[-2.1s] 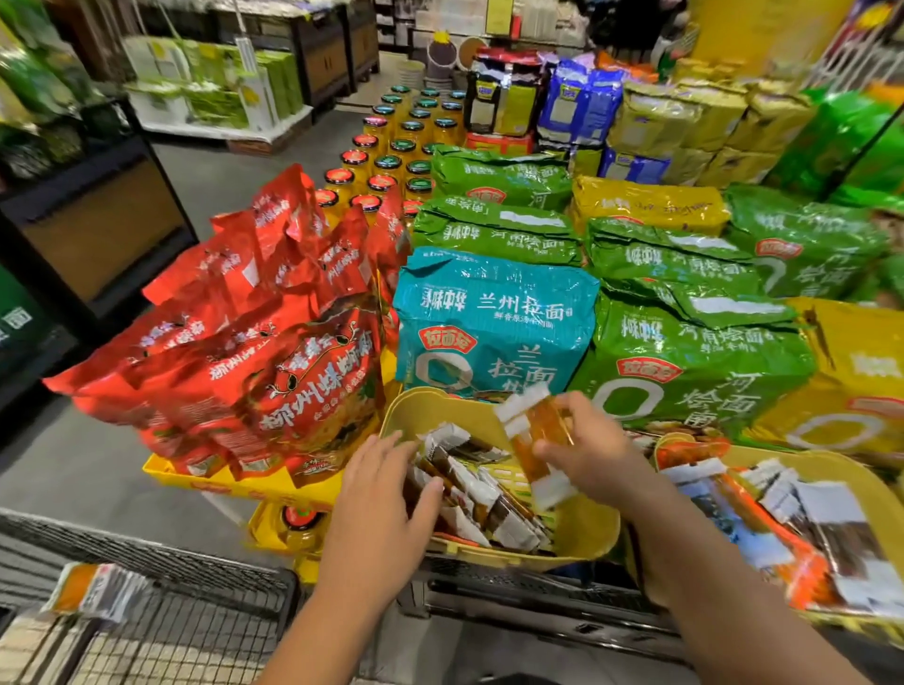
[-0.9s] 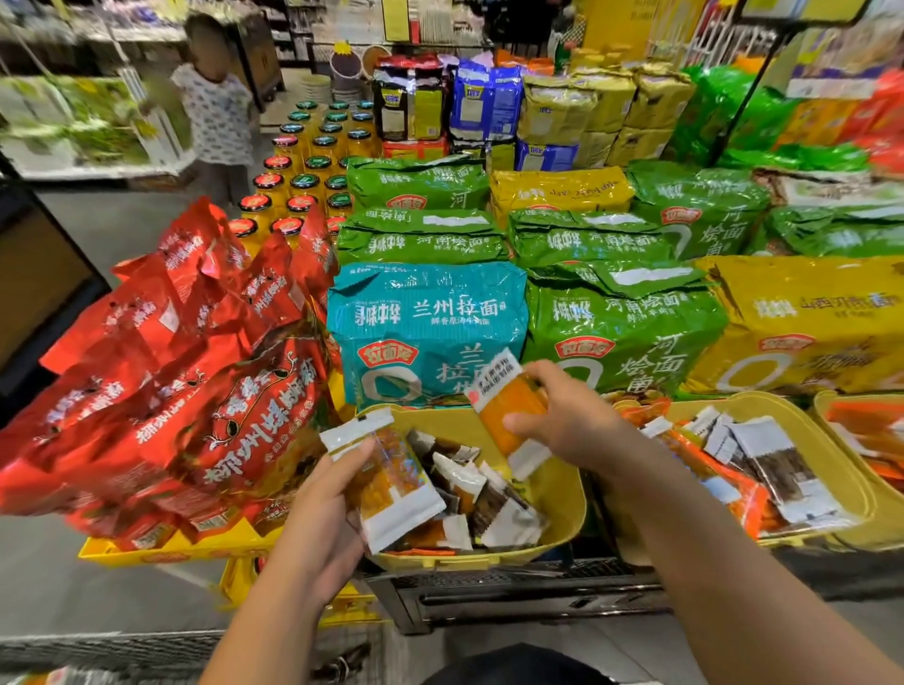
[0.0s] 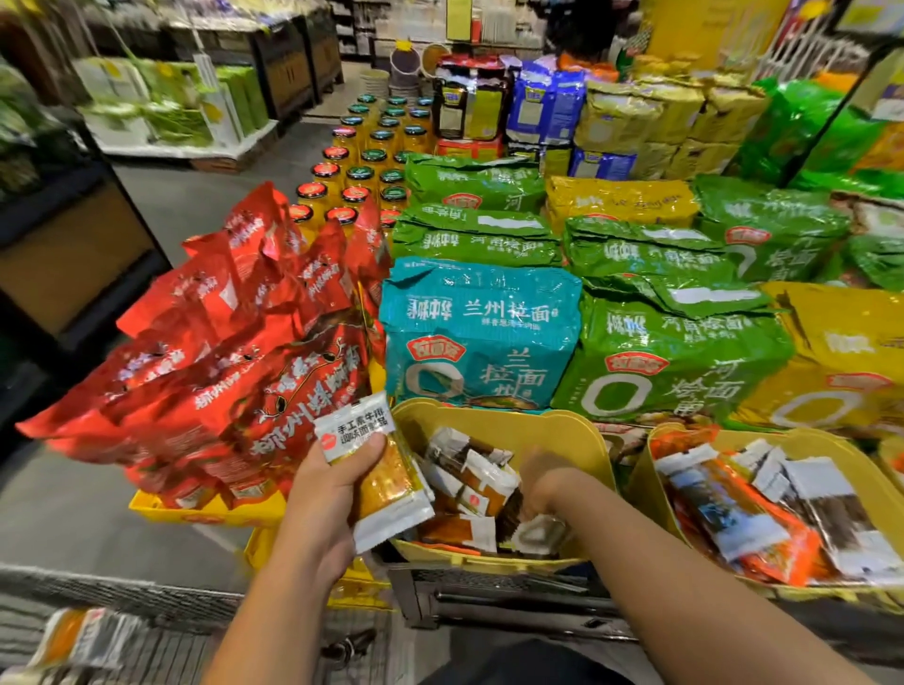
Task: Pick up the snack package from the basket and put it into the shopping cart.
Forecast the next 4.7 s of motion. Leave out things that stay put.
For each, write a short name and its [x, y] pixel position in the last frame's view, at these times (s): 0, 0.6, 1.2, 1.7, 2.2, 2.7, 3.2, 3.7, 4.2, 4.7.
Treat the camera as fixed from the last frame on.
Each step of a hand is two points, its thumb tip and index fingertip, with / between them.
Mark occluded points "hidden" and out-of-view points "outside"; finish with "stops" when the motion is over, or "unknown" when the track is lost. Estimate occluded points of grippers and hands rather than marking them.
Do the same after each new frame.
bunch of yellow snack packs: [376, 470] [338, 495] outside outside outside outside outside outside outside outside
bunch of brown snack packs: [534, 525] [485, 438] [271, 620] outside outside outside outside outside stops
left hand: [384, 440]/[375, 419] [348, 459]/[328, 428] outside outside outside outside outside outside outside outside
right hand: [526, 519]/[534, 477] [499, 436]/[478, 416] [263, 640]/[234, 637] outside outside outside outside outside outside outside

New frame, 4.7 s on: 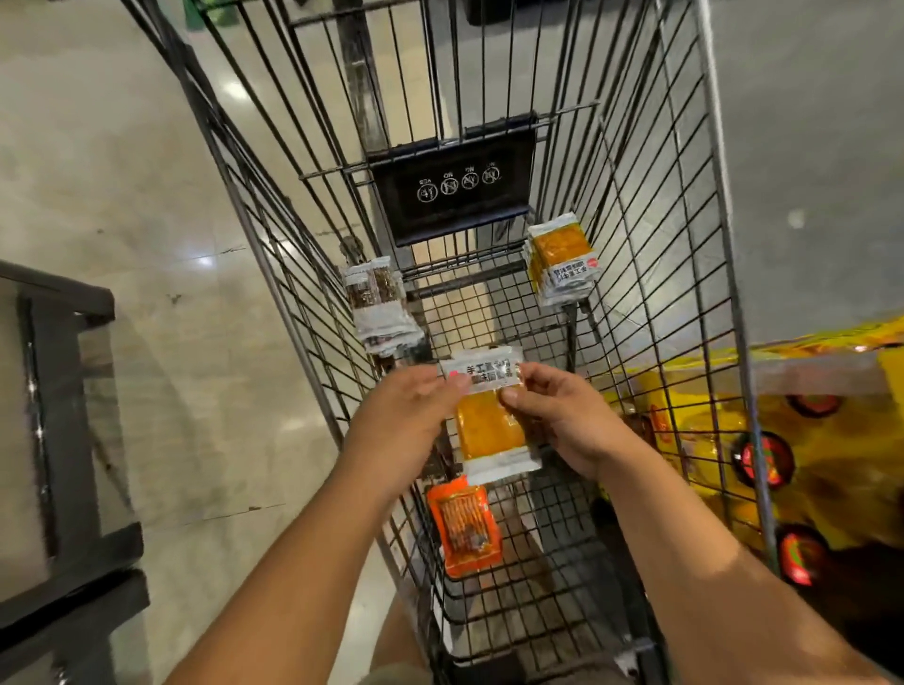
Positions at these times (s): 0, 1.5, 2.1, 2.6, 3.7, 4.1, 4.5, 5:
bunch of yellow snack packs: [490, 417] [554, 248] [561, 238] [556, 239] [565, 251] stops
left hand: [468, 376]/[458, 367] [350, 410]/[336, 382] [350, 416]/[335, 386] [344, 417]/[335, 387] outside/[733, 633] unknown
right hand: [502, 396]/[494, 381] [531, 244]/[569, 212] [541, 275]/[539, 238] [541, 278]/[526, 239] outside unknown

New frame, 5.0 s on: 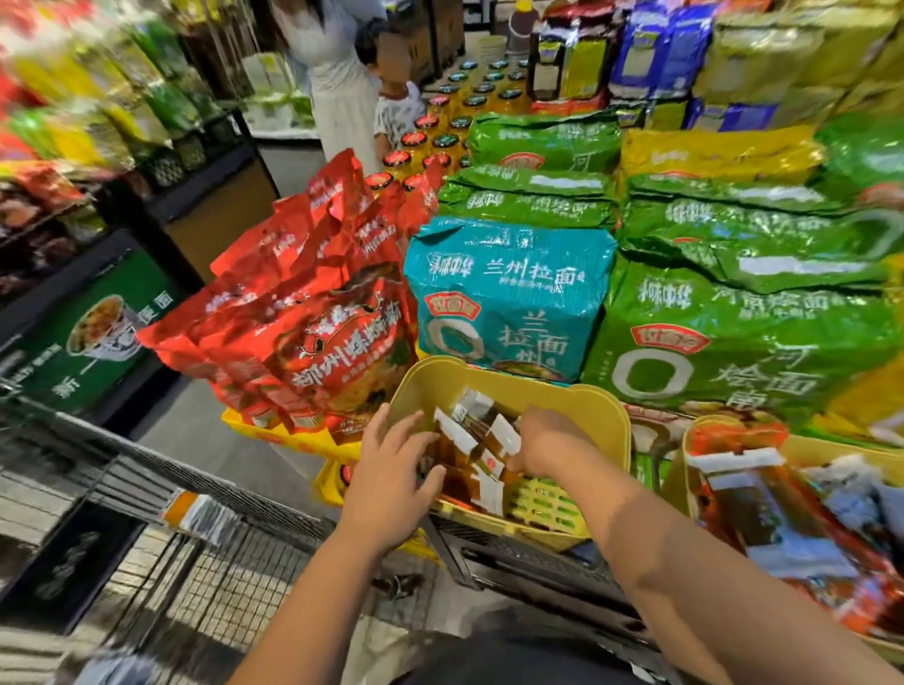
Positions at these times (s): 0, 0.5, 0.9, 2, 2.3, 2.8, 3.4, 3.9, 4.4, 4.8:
bunch of yellow snack packs: [494, 445] [462, 401] [353, 394] [421, 370] [379, 382] [363, 390] [341, 383] [323, 405] [341, 418] [346, 420]
left hand: [442, 463]/[435, 434] [463, 426]/[446, 374] [367, 399]/[361, 381] [423, 374]/[428, 362] [390, 380]/[386, 358] [378, 380]/[384, 351] [359, 379]/[366, 358] [343, 398]/[339, 375] [356, 411]/[352, 389] [360, 412]/[357, 389]
right hand: [509, 460]/[525, 435] [478, 381]/[476, 373] [470, 485]/[484, 450] [478, 370]/[473, 363] [514, 464]/[544, 436] [529, 359]/[528, 334] [473, 456]/[477, 445] [477, 463]/[457, 460] [470, 430]/[468, 416] [532, 459]/[518, 451]

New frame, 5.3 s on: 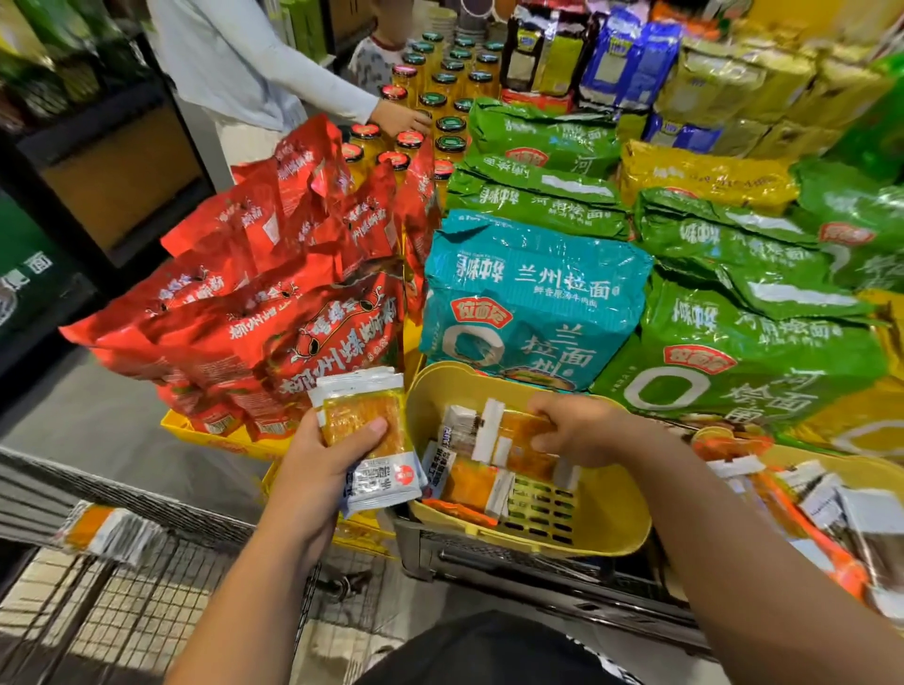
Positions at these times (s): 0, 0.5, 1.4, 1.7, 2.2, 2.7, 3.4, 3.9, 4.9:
bunch of yellow snack packs: [367, 438] [400, 412] [357, 444] [361, 451] [383, 453] [375, 447] [165, 680] outside outside
brown snack pack with red lettering: [459, 425] [461, 433] [464, 447] [471, 459] [493, 454] [491, 418] [203, 575] outside outside
left hand: [382, 427]/[367, 398] [356, 376]/[364, 384] [360, 414]/[360, 406] [364, 431]/[369, 413] [398, 459]/[392, 415] [410, 453]/[373, 416] [200, 668]/[131, 623] outside outside
right hand: [532, 445]/[532, 427] [445, 384]/[442, 370] [465, 446]/[494, 464] [469, 472]/[500, 455] [489, 472]/[496, 448] [485, 419]/[485, 415] [202, 605]/[211, 580] outside outside

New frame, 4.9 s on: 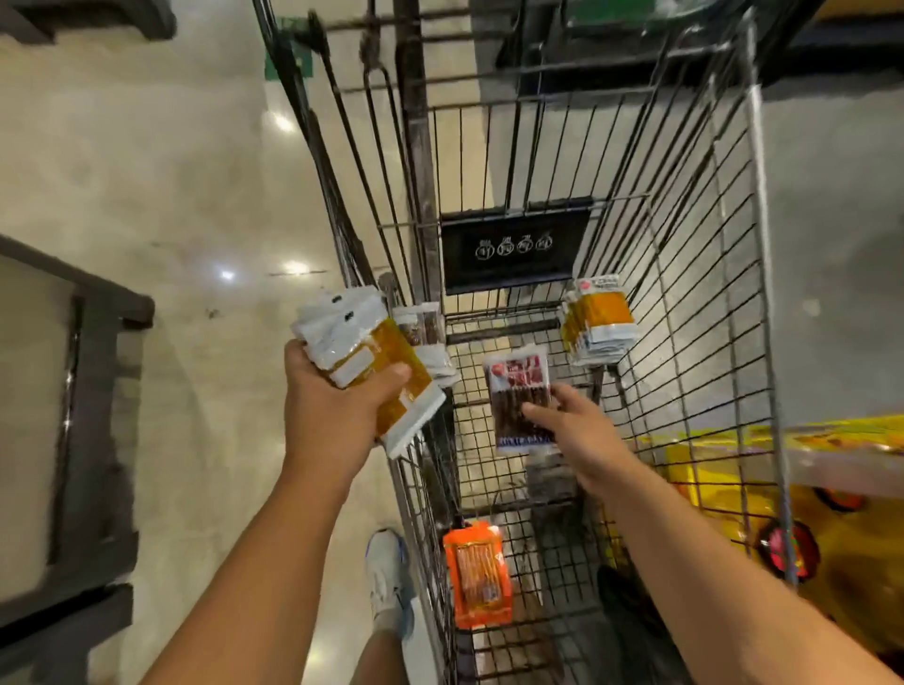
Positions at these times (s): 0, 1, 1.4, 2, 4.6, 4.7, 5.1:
bunch of yellow snack packs: [371, 367] [362, 371] [363, 372] [562, 387] hidden [600, 405] [600, 405]
brown snack pack with red lettering: [520, 400] [418, 333] stops
left hand: [406, 366]/[343, 329] [390, 378]/[360, 330] [400, 375]/[344, 324] [609, 383]/[571, 353] unknown
right hand: [524, 406]/[520, 390] [425, 328]/[423, 314] [503, 345]/[486, 341] [586, 395]/[577, 371] unknown

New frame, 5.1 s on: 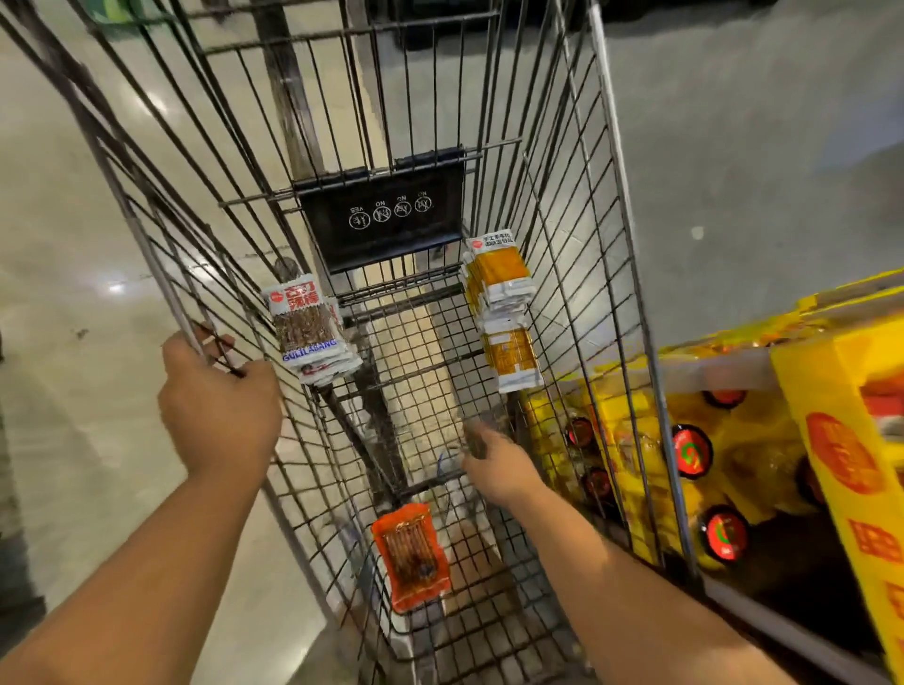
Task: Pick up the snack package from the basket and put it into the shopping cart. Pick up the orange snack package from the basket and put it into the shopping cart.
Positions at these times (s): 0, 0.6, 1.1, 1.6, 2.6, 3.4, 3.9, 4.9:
left hand: [248, 363]/[210, 342] [347, 509]/[273, 394] outside outside outside outside outside unknown
right hand: [464, 457]/[474, 427] outside/[651, 670] unknown

